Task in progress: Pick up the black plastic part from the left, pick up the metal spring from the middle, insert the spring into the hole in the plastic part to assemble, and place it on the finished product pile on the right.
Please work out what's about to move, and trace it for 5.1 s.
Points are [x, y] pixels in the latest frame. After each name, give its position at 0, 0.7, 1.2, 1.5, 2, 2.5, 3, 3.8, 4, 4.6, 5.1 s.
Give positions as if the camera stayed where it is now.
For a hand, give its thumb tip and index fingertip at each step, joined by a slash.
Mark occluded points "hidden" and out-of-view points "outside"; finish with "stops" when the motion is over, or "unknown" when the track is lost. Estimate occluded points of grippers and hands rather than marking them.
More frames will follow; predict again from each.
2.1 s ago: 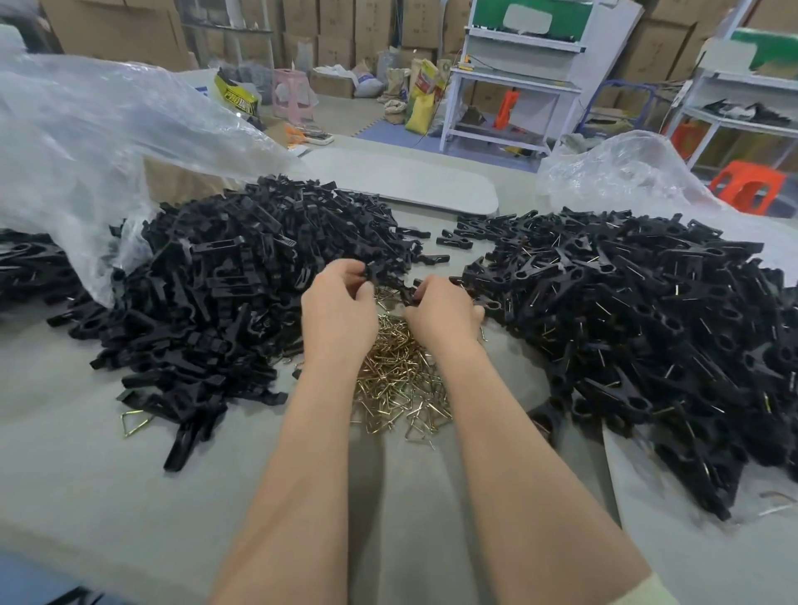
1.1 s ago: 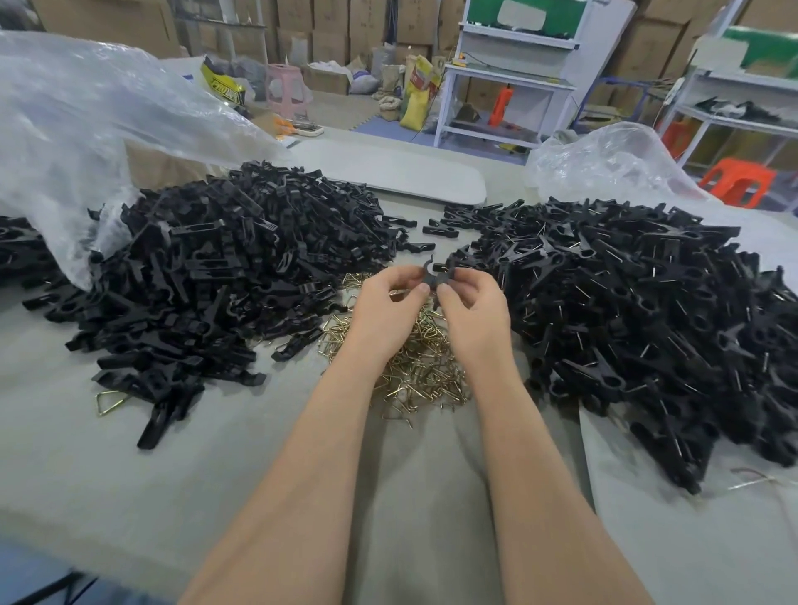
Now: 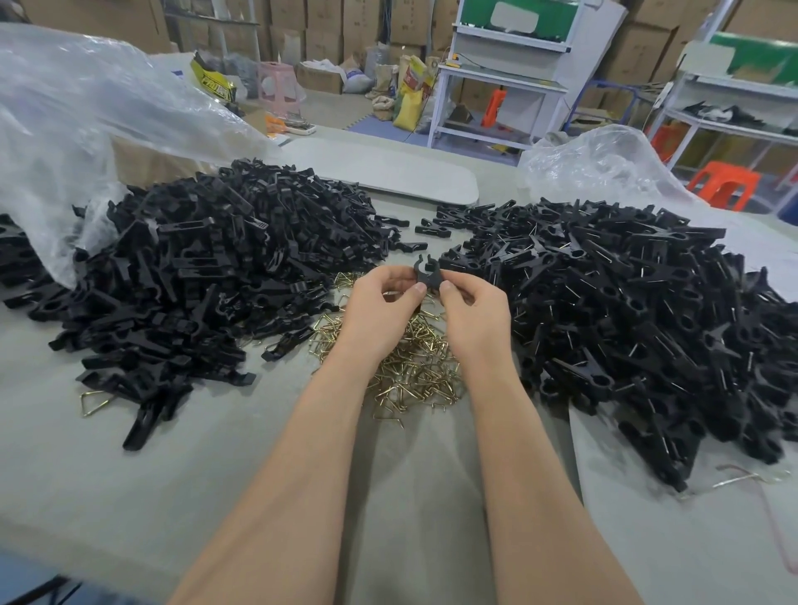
black plastic clip half: [421, 273] [412, 262] [347, 246] [348, 243] [398, 250] [428, 281] [429, 289] [457, 290] [443, 311] hidden hidden
black plastic clip half: [434, 274] [433, 280] [353, 249] [356, 246] [407, 255] [433, 291] [434, 298] [465, 296] [453, 320] hidden hidden
metal wire spring: hidden hidden [400, 303] [422, 290] [440, 281] [451, 276] [443, 288] hidden hidden hidden hidden
black plastic clip half: hidden hidden hidden hidden hidden hidden hidden hidden hidden [311, 264] [348, 260]
left hand: [424, 284]/[426, 274] [417, 265]/[420, 258] [347, 242]/[356, 249] [354, 246]/[364, 251] [400, 268]/[391, 254] [417, 294]/[419, 277] [424, 301]/[429, 283] [463, 307]/[468, 281] [457, 321]/[462, 297] [306, 259]/[308, 237] [326, 296]/[323, 290]
right hand: [446, 281]/[440, 267] [438, 275]/[442, 268] [403, 302]/[399, 296] [422, 291]/[416, 286] [454, 281]/[449, 281] [460, 272]/[462, 272] [447, 284]/[448, 290] [458, 263]/[420, 304] [441, 277]/[434, 318] [368, 279]/[362, 248] [378, 277]/[375, 258]

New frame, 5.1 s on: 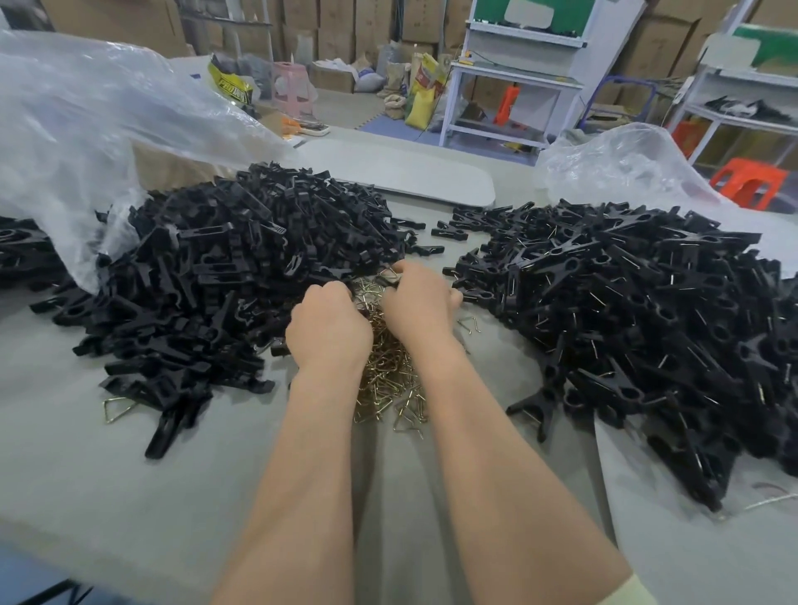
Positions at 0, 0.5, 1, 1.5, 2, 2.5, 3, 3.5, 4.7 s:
black plastic clip half: [366, 266] [401, 262] [427, 261] [424, 276] [443, 261] [432, 265] [432, 267] [436, 267] [373, 256]
black plastic clip half: [389, 277] [465, 275] [440, 268] [450, 260] [464, 251] [444, 265] [446, 267] [446, 267] [378, 257]
left hand: [344, 302]/[340, 295] [404, 271]/[408, 263] [426, 273]/[430, 262] [413, 269]/[426, 255] [438, 272]/[457, 266] [437, 275]/[436, 276] [428, 273]/[436, 269] [435, 276]/[445, 276] [371, 252]/[381, 251]
right hand: [396, 283]/[392, 263] [457, 279]/[468, 260] [433, 280]/[443, 277] [445, 272]/[453, 255] [460, 268]/[465, 255] [444, 278]/[451, 263] [451, 278]/[452, 265] [453, 278]/[453, 267] [428, 297]/[429, 269]

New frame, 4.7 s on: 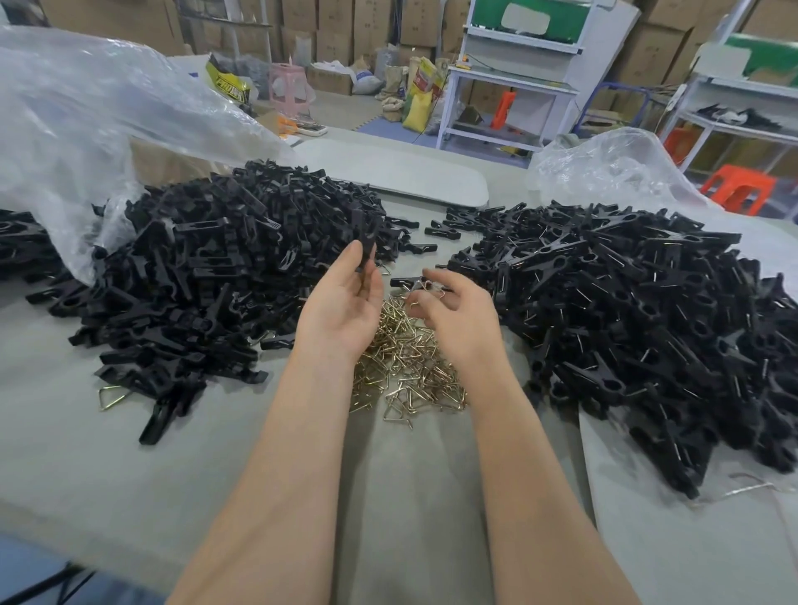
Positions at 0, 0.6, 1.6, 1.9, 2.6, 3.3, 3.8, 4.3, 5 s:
black plastic clip half: [365, 251] [376, 241] [432, 278] [435, 282] [461, 290] hidden hidden hidden hidden
black plastic clip half: [370, 252] [384, 244] [437, 288] [440, 291] [469, 294] hidden hidden hidden hidden
metal wire spring: [413, 291] [409, 292] [455, 275] [450, 281] hidden hidden hidden hidden hidden
black plastic clip half: hidden hidden hidden hidden hidden hidden [275, 251] [420, 260] [409, 268]
black plastic clip half: hidden hidden hidden hidden hidden hidden hidden [446, 279] [433, 255]
left hand: [364, 247]/[373, 247] [379, 250]/[380, 244] [424, 288]/[431, 267] [429, 291]/[439, 271] [465, 302]/[469, 277] [291, 235]/[291, 222] [279, 242]/[276, 223] [420, 265]/[422, 254] [408, 259]/[406, 266]
right hand: [419, 291]/[420, 265] [415, 288]/[414, 293] [462, 267]/[461, 281] [454, 275]/[457, 289] [452, 266]/[435, 305] [437, 219]/[458, 218] [326, 296]/[324, 289] [427, 267]/[420, 254] [429, 268]/[429, 254]

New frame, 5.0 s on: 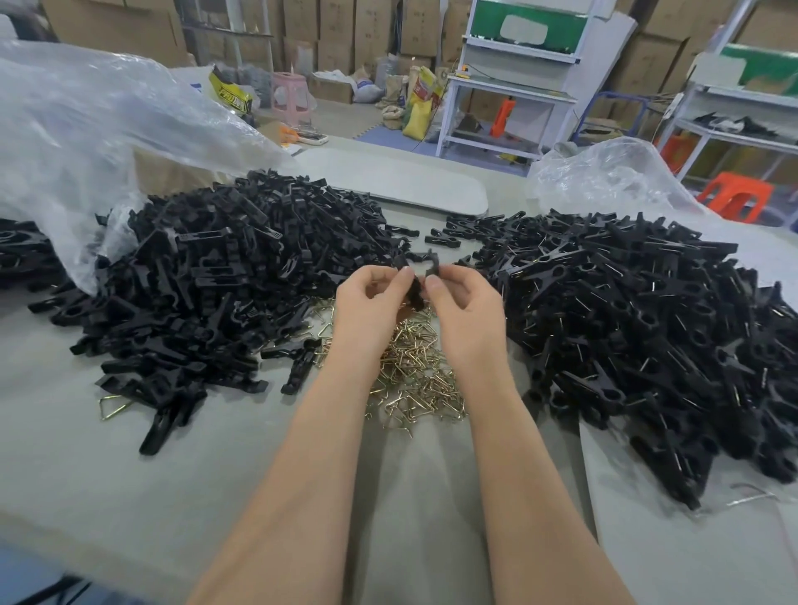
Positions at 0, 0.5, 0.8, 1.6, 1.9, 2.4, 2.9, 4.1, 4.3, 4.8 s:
black plastic clip half: [409, 277] [419, 269] [414, 269] [411, 266] [412, 269] [410, 268] [416, 265] [429, 272] [428, 272] [422, 271]
black plastic clip half: [433, 264] [435, 270] [431, 271] [430, 270] [428, 273] [431, 281] [436, 276] [445, 268] [446, 269] [457, 276]
left hand: [408, 269]/[406, 275] [418, 278]/[418, 265] [416, 276]/[416, 265] [416, 276]/[413, 270] [415, 277]/[414, 272] [414, 277]/[405, 252] [424, 274]/[421, 267] [434, 279]/[438, 276] [432, 277]/[432, 273] [425, 277]/[421, 270]
right hand: [428, 277]/[429, 264] [438, 286]/[434, 266] [434, 287]/[432, 270] [429, 283]/[434, 270] [431, 287]/[433, 272] [432, 286]/[431, 267] [434, 285]/[426, 267] [440, 279]/[442, 263] [441, 279]/[445, 266] [442, 283]/[454, 267]

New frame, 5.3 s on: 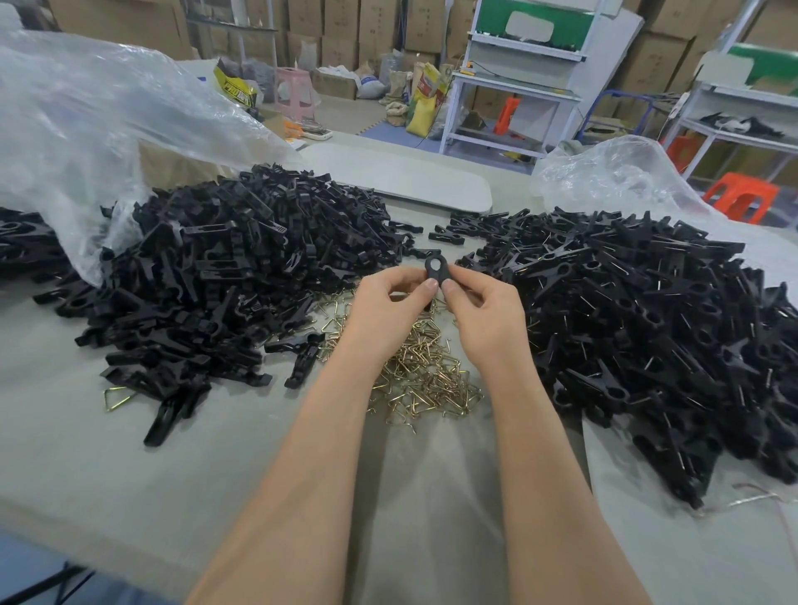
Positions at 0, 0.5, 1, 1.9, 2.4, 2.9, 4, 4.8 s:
black plastic clip half: [430, 268] [425, 264] [379, 247] [367, 247] [406, 261] [423, 283] [470, 302] hidden
black plastic clip half: [441, 269] [454, 283] [385, 250] [375, 248] [413, 268] [425, 295] [478, 309] hidden
metal wire spring: hidden hidden hidden [414, 330] [454, 289] [456, 281] hidden hidden
left hand: [435, 276]/[440, 275] [440, 272]/[448, 262] [379, 253]/[387, 251] [377, 253]/[369, 251] [407, 276]/[404, 261] [414, 294]/[420, 273] [470, 319]/[472, 299] [367, 219]/[356, 197]
right hand: [445, 281]/[440, 260] [443, 281]/[440, 270] [385, 344]/[396, 310] [407, 330]/[414, 315] [457, 288]/[460, 272] [462, 278]/[459, 279] [470, 281]/[429, 324] [540, 198]/[521, 223]

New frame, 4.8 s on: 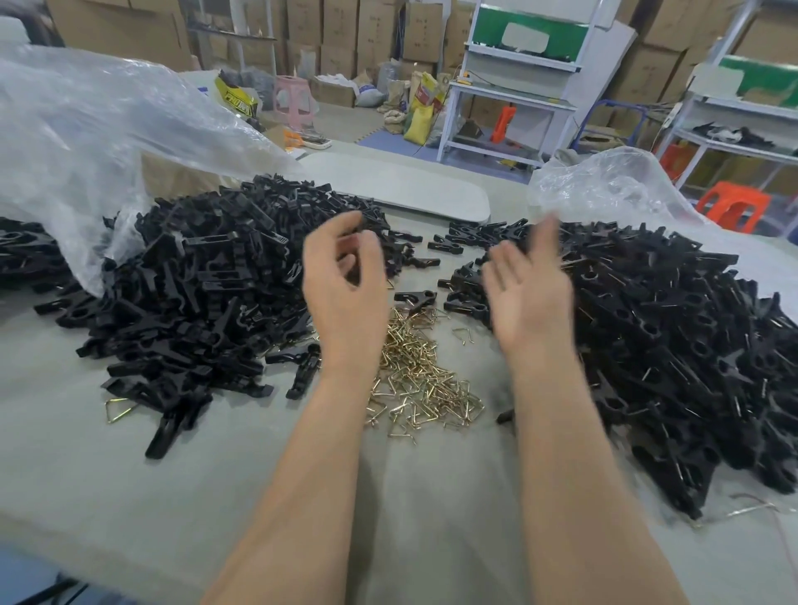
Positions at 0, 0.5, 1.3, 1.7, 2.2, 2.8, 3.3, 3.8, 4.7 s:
black plastic clip half: hidden hidden [418, 287] [432, 292] [429, 279] [436, 277] [371, 256] [360, 263] [387, 261]
black plastic clip half: hidden hidden [457, 277] [447, 286] [444, 280] [444, 293] [378, 257] [364, 265] [394, 264]
metal wire spring: hidden hidden hidden hidden hidden hidden [402, 338] [415, 307] [427, 300]
left hand: [371, 232]/[360, 211] [328, 225]/[326, 200] [413, 292]/[416, 283] [420, 300]/[438, 260] [434, 291]/[442, 288] [438, 276]/[443, 269] [366, 258]/[374, 258] [363, 256]/[370, 264] [398, 278]/[386, 269]
right hand: [540, 212]/[521, 235] [330, 336]/[315, 326] [454, 284]/[450, 272] [444, 289]/[441, 285] [448, 294]/[443, 275] [448, 286]/[443, 276] [395, 338]/[400, 339] [423, 303]/[417, 308] [434, 307]/[428, 294]

